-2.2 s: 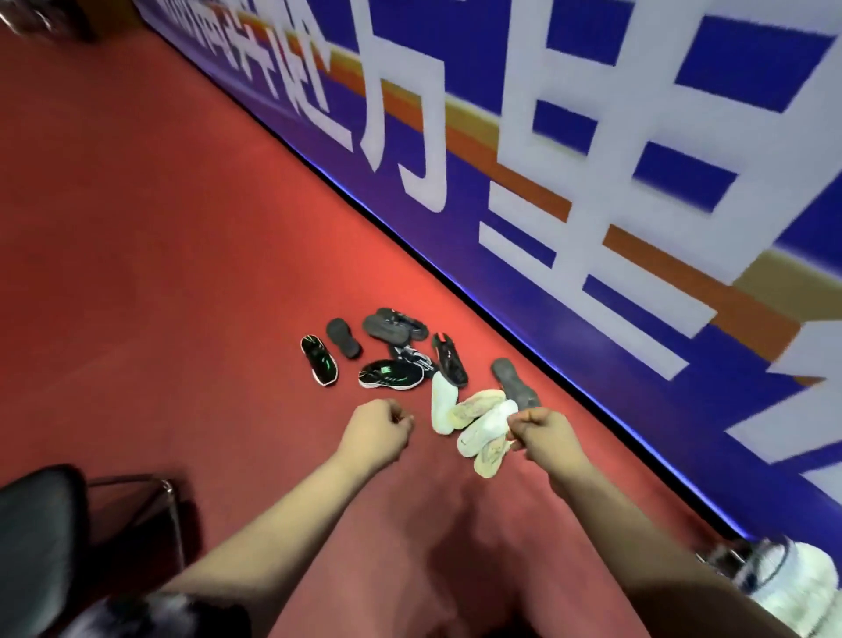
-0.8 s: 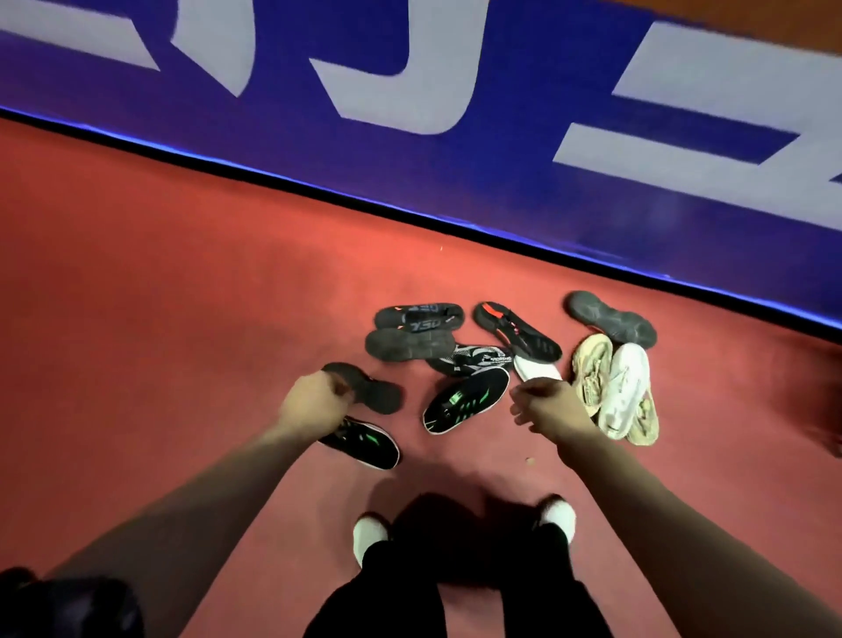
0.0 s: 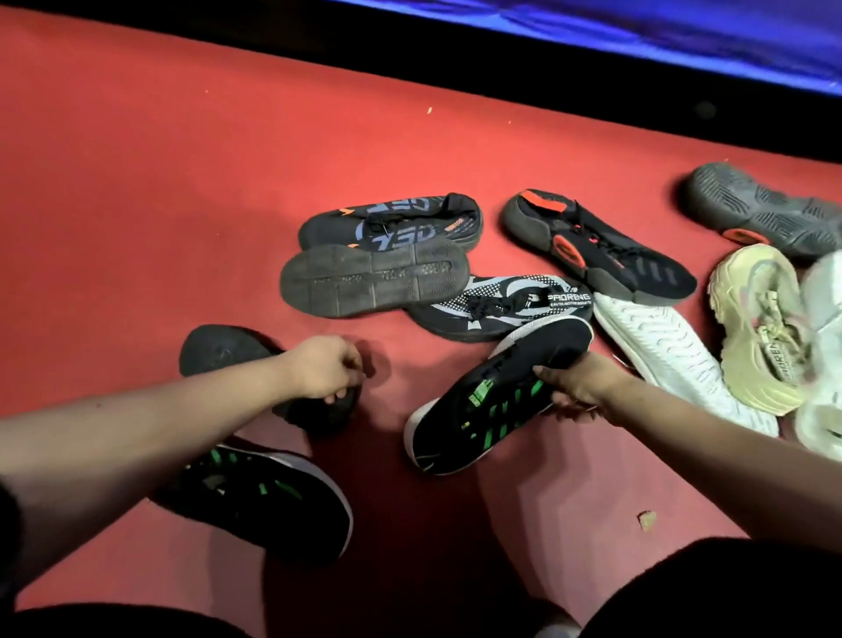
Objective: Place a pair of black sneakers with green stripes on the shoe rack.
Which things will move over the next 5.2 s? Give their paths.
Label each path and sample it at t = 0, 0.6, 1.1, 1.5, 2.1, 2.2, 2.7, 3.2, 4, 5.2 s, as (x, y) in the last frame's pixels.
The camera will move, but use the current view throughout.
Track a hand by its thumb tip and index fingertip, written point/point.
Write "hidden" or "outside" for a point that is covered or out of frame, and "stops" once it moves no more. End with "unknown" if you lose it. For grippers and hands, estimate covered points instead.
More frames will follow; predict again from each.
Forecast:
black sneaker with green stripes: (257, 493) (257, 493) (257, 493) (250, 513) (426, 313) (452, 294) (462, 290) stops
black sneaker with green stripes: (497, 392) (490, 373) (402, 377) (411, 392) (571, 375) (573, 361) (566, 359) (568, 360) (564, 358) (550, 297)
left hand: (357, 375)/(357, 385) (320, 389)/(306, 395) (233, 485)/(248, 450) (236, 461)/(228, 451) (377, 319)/(371, 329) (401, 302)/(399, 312) (425, 318)/(421, 320) (472, 356)/(426, 343) (477, 386)/(416, 347) (429, 338)/(413, 339)
right hand: (533, 367)/(553, 396) (543, 360)/(551, 360) (431, 323)/(450, 327) (449, 340)/(469, 343) (626, 335)/(652, 342) (628, 322)/(650, 338) (623, 320)/(629, 333) (571, 386)/(596, 413) (543, 393)/(568, 399) (578, 327)/(590, 346)

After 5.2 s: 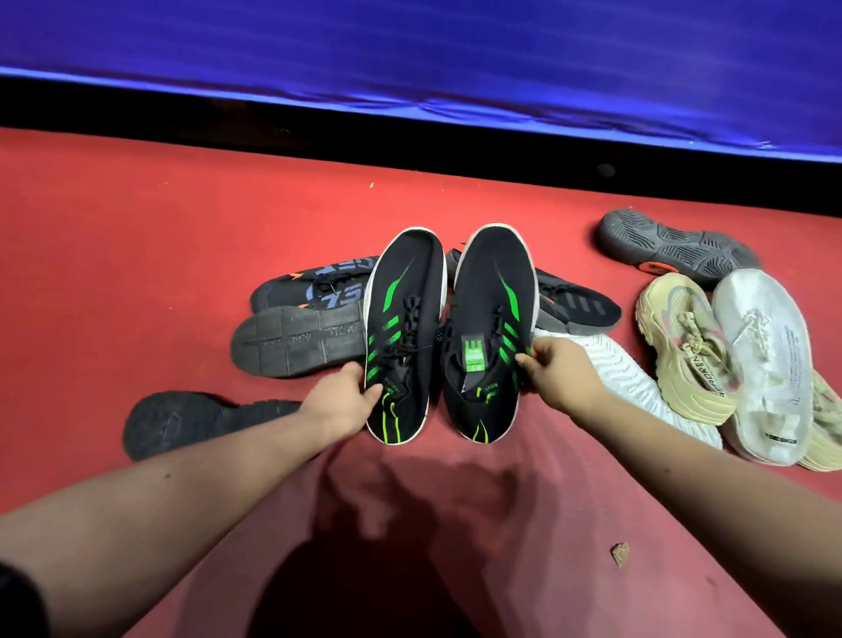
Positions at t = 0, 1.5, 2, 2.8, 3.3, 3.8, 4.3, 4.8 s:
black sneaker with green stripes: (404, 334) hidden hidden outside outside outside outside outside
black sneaker with green stripes: (489, 333) hidden hidden hidden outside outside outside outside

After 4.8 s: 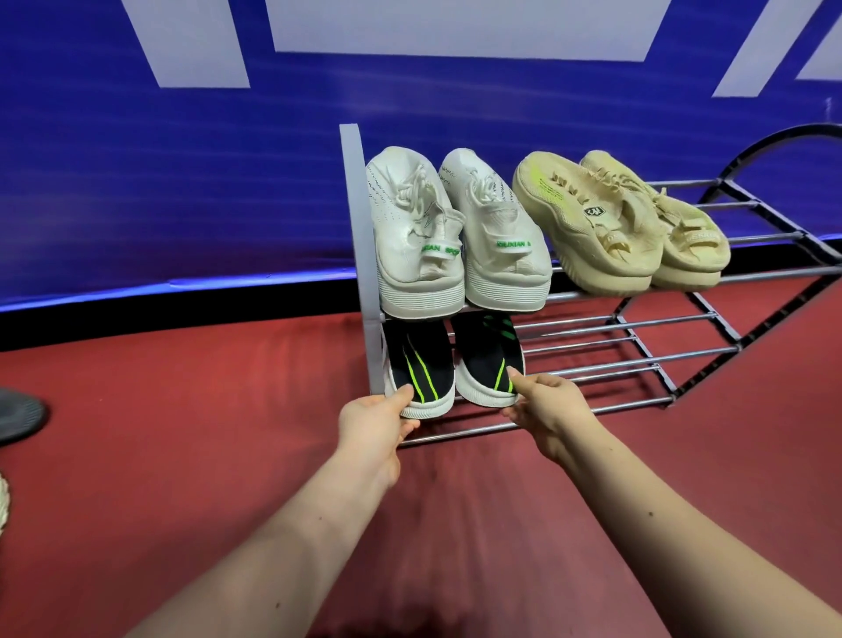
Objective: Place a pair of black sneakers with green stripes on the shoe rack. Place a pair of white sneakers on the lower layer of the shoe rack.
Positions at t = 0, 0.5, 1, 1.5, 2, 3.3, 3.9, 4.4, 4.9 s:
left hand: (411, 392)/(409, 401) (412, 384)/(405, 403) (389, 423)/(380, 432) (155, 400)/(140, 411) outside outside outside outside outside
right hand: (504, 370)/(517, 388) (499, 370)/(516, 391) (481, 433)/(476, 457) (304, 473)/(308, 474) (5, 535)/(11, 539) outside outside outside outside

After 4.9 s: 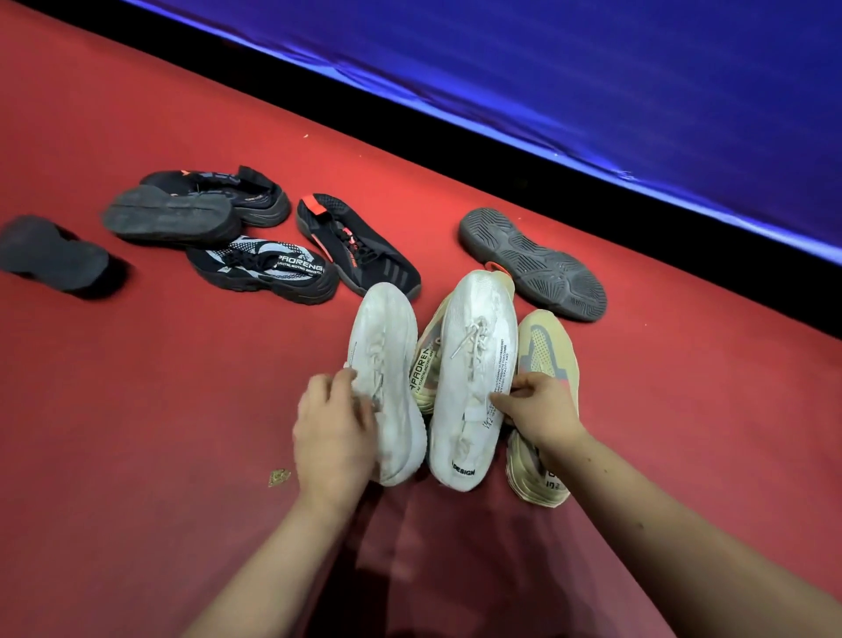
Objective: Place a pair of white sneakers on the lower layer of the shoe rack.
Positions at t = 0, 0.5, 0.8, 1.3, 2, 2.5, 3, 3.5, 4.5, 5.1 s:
white sneaker with black lettering: (385, 381) (388, 378) (388, 378) (388, 378) (387, 367) (681, 404) outside outside outside outside
white sneaker with black lettering: (474, 379) (469, 381) (467, 358) (477, 372) (483, 385) (754, 463) outside outside outside outside
left hand: (367, 399)/(357, 385) (430, 390)/(435, 388) (418, 373)/(433, 366) (403, 370)/(401, 337) (356, 399)/(351, 426) (594, 403)/(565, 425) outside outside outside outside
right hand: (491, 398)/(497, 396) (490, 397)/(505, 385) (499, 378)/(503, 364) (505, 378)/(510, 374) (510, 405)/(533, 414) (800, 495)/outside outside outside outside outside

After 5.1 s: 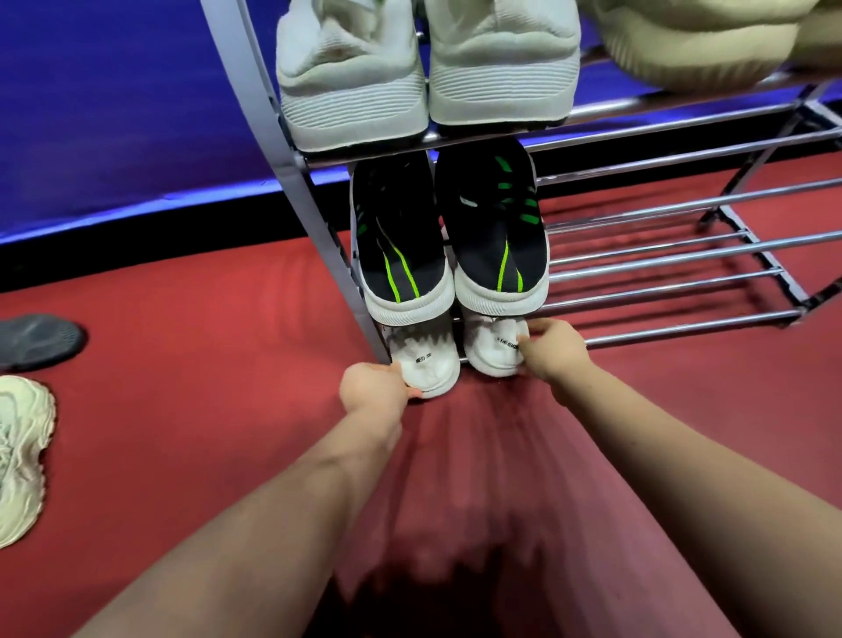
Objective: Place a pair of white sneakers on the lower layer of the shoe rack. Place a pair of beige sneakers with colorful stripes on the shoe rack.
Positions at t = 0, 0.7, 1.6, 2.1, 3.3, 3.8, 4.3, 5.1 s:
white sneaker with black lettering: (425, 353) (424, 338) (414, 324) stops
beige sneaker with colorful stripes: (22, 454) (22, 454) (22, 454) (22, 454) (5, 462) outside outside outside
left hand: (400, 369)/(403, 375) (403, 344)/(414, 363) (395, 369)/(388, 383) (31, 454)/(5, 472) outside outside outside outside
right hand: (517, 334)/(506, 338) (529, 341)/(508, 333) (511, 346)/(521, 361) (244, 440)/(251, 435) outside/(12, 483) (3, 467)/outside (20, 442)/(7, 463) outside

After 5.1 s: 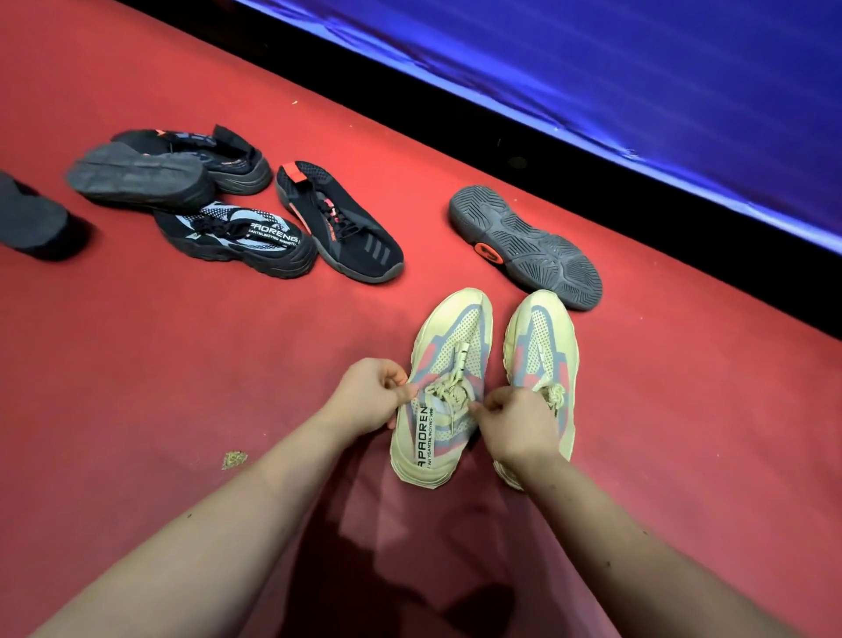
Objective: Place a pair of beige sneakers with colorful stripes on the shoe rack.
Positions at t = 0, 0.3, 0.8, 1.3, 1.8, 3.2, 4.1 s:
beige sneaker with colorful stripes: (442, 387) (441, 387) (445, 390) (458, 398) (458, 398) outside outside
beige sneaker with colorful stripes: (539, 381) (539, 381) (537, 391) (545, 386) (536, 367) outside hidden
left hand: (419, 386)/(407, 400) (413, 384)/(405, 400) (419, 391)/(405, 405) (522, 385)/(491, 394) (509, 378)/(478, 405) (830, 544)/(765, 556) outside
right hand: (470, 400)/(483, 425) (482, 395)/(487, 420) (569, 416)/(587, 441) (580, 414)/(588, 437) (576, 409)/(593, 438) outside unknown

